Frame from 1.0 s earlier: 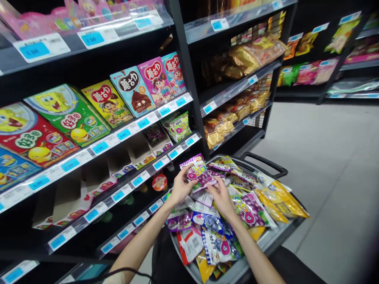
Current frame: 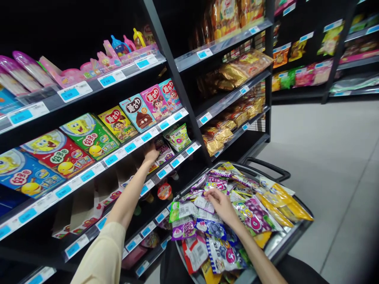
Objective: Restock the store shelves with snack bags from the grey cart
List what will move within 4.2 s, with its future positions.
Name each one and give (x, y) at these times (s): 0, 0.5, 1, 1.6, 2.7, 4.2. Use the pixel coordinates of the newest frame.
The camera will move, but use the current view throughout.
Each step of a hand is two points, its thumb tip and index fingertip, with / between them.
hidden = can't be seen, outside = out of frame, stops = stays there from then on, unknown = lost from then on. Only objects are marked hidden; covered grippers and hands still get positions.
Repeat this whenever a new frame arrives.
purple grape gummy bag: (216, 185) (216, 185) (216, 185) (216, 185) (212, 178) (160, 150)
left hand: (159, 149)/(157, 140) (163, 154)/(165, 148) (187, 163)/(191, 163) (213, 176)/(217, 172) (209, 175)/(210, 172) (160, 149)/(162, 141)
right hand: (206, 194)/(206, 196) (207, 195)/(205, 197) (206, 201)/(201, 202) (236, 188)/(234, 186) (229, 194)/(216, 187) (226, 190)/(218, 192)

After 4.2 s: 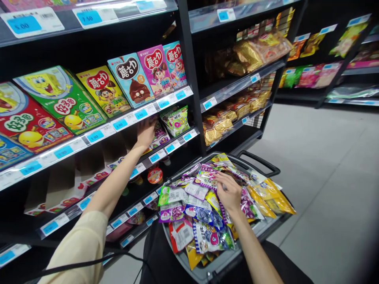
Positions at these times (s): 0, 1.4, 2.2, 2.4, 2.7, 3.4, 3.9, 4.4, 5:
purple grape gummy bag: hidden (189, 182) (174, 159) (156, 135) (153, 129) (157, 131) (158, 132) (154, 133) (154, 133)
purple grape gummy bag: hidden hidden hidden hidden hidden hidden (212, 178) (210, 171) (201, 172)
left hand: (155, 131)/(158, 122) (196, 195)/(198, 193) (178, 164)/(170, 152) (159, 139)/(153, 131) (158, 134)/(151, 130) (159, 136)/(161, 131) (160, 135)/(162, 127) (207, 201)/(209, 173) (194, 179)/(192, 167)
right hand: (220, 181)/(212, 182) (211, 182)/(209, 180) (211, 178)/(209, 178) (215, 176)/(214, 176) (216, 177)/(214, 177) (216, 176)/(214, 176) (213, 184)/(211, 184) (213, 177)/(212, 180) (202, 187)/(198, 183)

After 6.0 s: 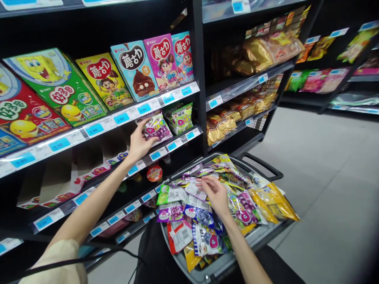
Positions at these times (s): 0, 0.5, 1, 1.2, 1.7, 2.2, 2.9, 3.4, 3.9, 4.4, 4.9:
purple grape gummy bag: hidden hidden hidden hidden hidden hidden (248, 183) (244, 168) (185, 172) (183, 175) (152, 127)
left hand: (160, 138)/(149, 119) (158, 136)/(156, 119) (171, 136)/(168, 135) (170, 136)/(168, 135) (169, 138)/(168, 133) (169, 138)/(167, 133) (163, 133)/(161, 118) (175, 152)/(177, 138) (190, 188)/(183, 171) (182, 190)/(177, 166) (152, 131)/(145, 120)
right hand: (202, 182)/(201, 180) (200, 183)/(200, 183) (200, 183)/(199, 183) (200, 182)/(200, 182) (200, 182)/(200, 182) (202, 182)/(202, 182) (243, 184)/(244, 177) (247, 176)/(246, 175) (206, 185)/(207, 177) (194, 190)/(197, 186) (197, 188)/(197, 188)

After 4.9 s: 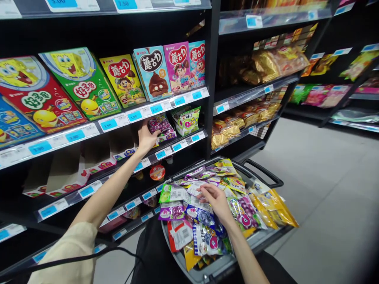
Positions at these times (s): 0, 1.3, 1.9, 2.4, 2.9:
yellow snack bags: (278, 208) (278, 208) (272, 205) (250, 204) (224, 203)
left hand: (159, 130)/(153, 119) (173, 138)/(167, 132) (173, 137)/(169, 132) (174, 142)/(172, 134) unknown
right hand: (201, 188)/(201, 188) (220, 182)/(219, 181) (272, 209)/(280, 208) unknown

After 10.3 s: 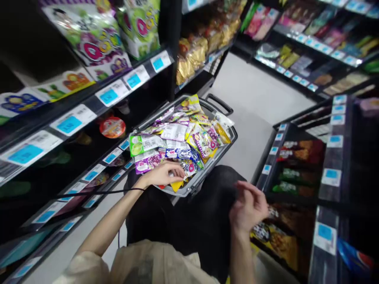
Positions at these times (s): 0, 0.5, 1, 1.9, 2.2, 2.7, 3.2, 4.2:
purple grape gummy bag: hidden hidden (160, 117) (164, 111) (166, 107) (146, 113) (84, 24) (91, 51)
purple grape gummy bag: hidden hidden hidden (168, 115) (169, 112) (152, 120) (169, 103) (88, 18)
left hand: (183, 180)/(184, 178) (139, 156)/(142, 155) (154, 124)/(158, 121) (154, 106)/(158, 105) (147, 95)/(144, 90) (152, 119)/(140, 93) (118, 71)/(118, 56) (118, 75)/(117, 69)
right hand: (245, 188)/(245, 186) (182, 123)/(184, 116) (181, 124)/(180, 123) (173, 118)/(183, 100) (171, 119)/(171, 115) (167, 127)/(164, 111) (171, 112)/(170, 108) (84, 29)/(97, 23)

